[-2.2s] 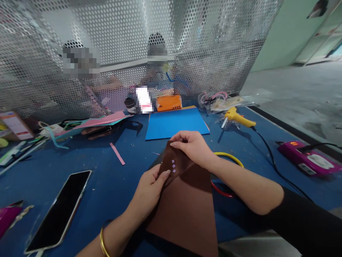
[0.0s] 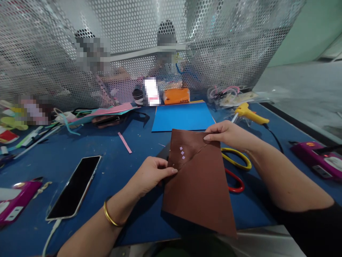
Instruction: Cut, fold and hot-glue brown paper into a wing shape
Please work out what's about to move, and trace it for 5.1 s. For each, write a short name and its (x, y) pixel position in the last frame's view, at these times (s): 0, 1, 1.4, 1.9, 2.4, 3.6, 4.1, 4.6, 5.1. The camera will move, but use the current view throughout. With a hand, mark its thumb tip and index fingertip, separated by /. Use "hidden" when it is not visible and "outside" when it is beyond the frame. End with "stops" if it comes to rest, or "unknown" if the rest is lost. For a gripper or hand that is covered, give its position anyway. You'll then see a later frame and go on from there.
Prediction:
small brown paper triangle with lilac diamonds: (182, 150) (151, 135) (138, 136) (133, 137) (123, 140) (132, 144) stops
large brown paper sheet: (197, 178) (177, 142) (161, 132) (156, 129) (148, 125) (152, 130) stops
scissors with red and yellow handles: (230, 168) (230, 168) (216, 161) (225, 166) (199, 194) (158, 188) (161, 186) (157, 187) (162, 186)
left hand: (179, 170)/(172, 178) (167, 158)/(162, 166) (164, 150)/(164, 157) (160, 149)/(158, 152) (157, 146)/(156, 151) (159, 150)/(161, 153) stops
right hand: (201, 140)/(205, 143) (218, 152)/(209, 140) (229, 168)/(213, 148) (233, 173)/(219, 154) (199, 202)/(193, 185) (177, 188)/(184, 180) (179, 185)/(184, 180) (177, 182)/(184, 181) (176, 185)/(183, 182)

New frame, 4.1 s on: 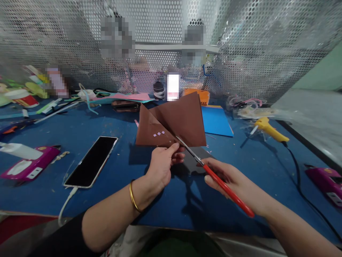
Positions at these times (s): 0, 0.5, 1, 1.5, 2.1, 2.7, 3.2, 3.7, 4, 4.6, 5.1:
small brown paper triangle with lilac diamonds: (153, 131) (154, 132) (154, 132) (154, 132) (155, 130) (163, 132) (194, 123) (224, 114) stops
large brown paper sheet: (176, 122) (177, 122) (177, 122) (178, 122) (184, 121) (210, 122) (233, 110) (187, 119) (184, 120) (188, 121) (190, 122)
scissors with red and yellow handles: (209, 170) (209, 170) (209, 171) (208, 171) (215, 169) (245, 170) (263, 171) (232, 165) (224, 164) (231, 167) (233, 169)
left hand: (178, 143)/(181, 146) (179, 143)/(182, 146) (180, 143)/(182, 147) (183, 142)/(182, 148) (183, 140)/(180, 143) (160, 127)/(158, 127) unknown
right hand: (199, 178)/(201, 175) (198, 175)/(201, 176) (197, 178)/(200, 177) (196, 178)/(196, 176) (204, 173)/(198, 172) (234, 172)/(223, 167) (254, 170)/(235, 164) (224, 171)/(213, 172) (224, 171)/(208, 167) (235, 176)/(210, 167) (236, 178)/(213, 165)

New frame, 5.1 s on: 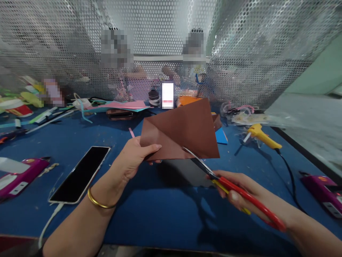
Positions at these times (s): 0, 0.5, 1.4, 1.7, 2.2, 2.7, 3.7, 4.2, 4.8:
large brown paper sheet: (182, 132) (182, 126) (174, 134) (174, 135) (174, 136) (174, 135) (183, 140) (189, 140) (198, 156)
scissors with red and yellow handles: (224, 183) (214, 177) (203, 184) (201, 182) (202, 180) (202, 182) (201, 180) (210, 178) (227, 195)
left hand: (165, 147)/(159, 143) (151, 129)/(156, 132) (176, 154)/(176, 166) (176, 155)/(176, 166) (177, 154)/(177, 164) (168, 145)/(166, 144) (175, 149)/(171, 145) (162, 139)/(171, 144) (179, 161)/(178, 155)
right hand: (227, 193)/(206, 177) (210, 179)/(197, 174) (199, 189)/(187, 177) (193, 185)/(198, 194) (192, 185)/(191, 189) (193, 183)/(189, 186) (190, 182)/(196, 191) (203, 177)/(197, 181) (221, 208)/(209, 193)

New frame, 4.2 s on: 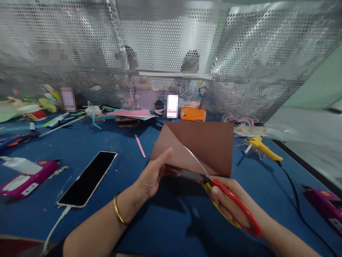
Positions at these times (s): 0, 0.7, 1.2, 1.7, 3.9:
large brown paper sheet: (194, 148) (203, 164) (202, 160) (209, 166) (201, 169)
scissors with red and yellow handles: (215, 186) (231, 203) (236, 206) (231, 204) hidden
left hand: (170, 146)/(177, 151) (185, 168)/(183, 162) (182, 164)/(180, 158) (188, 169)/(186, 162) (187, 170)/(185, 163)
right hand: (208, 184)/(201, 189) (227, 215)/(214, 201) (237, 216)/(224, 215) (227, 214)/(225, 215) unknown

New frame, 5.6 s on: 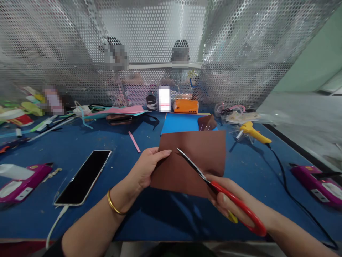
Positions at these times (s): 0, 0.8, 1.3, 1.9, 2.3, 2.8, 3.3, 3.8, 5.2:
large brown paper sheet: (191, 161) (198, 164) (199, 165) (195, 168) (198, 169) (200, 169) (206, 169) (206, 169) (213, 170)
scissors with red and yellow handles: (215, 187) (210, 185) (208, 184) (207, 187) (205, 185) (202, 186) (201, 184) (200, 185) (198, 183)
left hand: (174, 152)/(175, 152) (178, 155)/(177, 159) (178, 155)/(178, 159) (174, 150)/(174, 155) (175, 152)/(175, 156) (174, 151)/(174, 156) (177, 154)/(177, 159) (173, 147)/(172, 155) (176, 152)/(176, 159)
right hand: (215, 192)/(200, 186) (207, 202)/(194, 193) (202, 196)/(191, 187) (200, 196)/(188, 185) (196, 193)/(185, 179) (193, 193)/(183, 182) (193, 190)/(183, 180) (193, 192)/(183, 180) (190, 190)/(182, 177)

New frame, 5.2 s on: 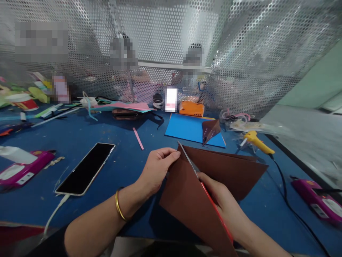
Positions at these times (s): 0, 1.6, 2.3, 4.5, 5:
large brown paper sheet: (219, 173) (205, 165) (212, 149) (186, 170) (205, 137)
scissors with red and yellow handles: (203, 186) (232, 163) stops
black paper piece: hidden (187, 173) (187, 173) (187, 173) (219, 152)
right hand: (193, 192)/(185, 178) (230, 190)/(224, 173) (236, 178)/(225, 164) (186, 154)/(188, 149) (215, 123)/(213, 123)

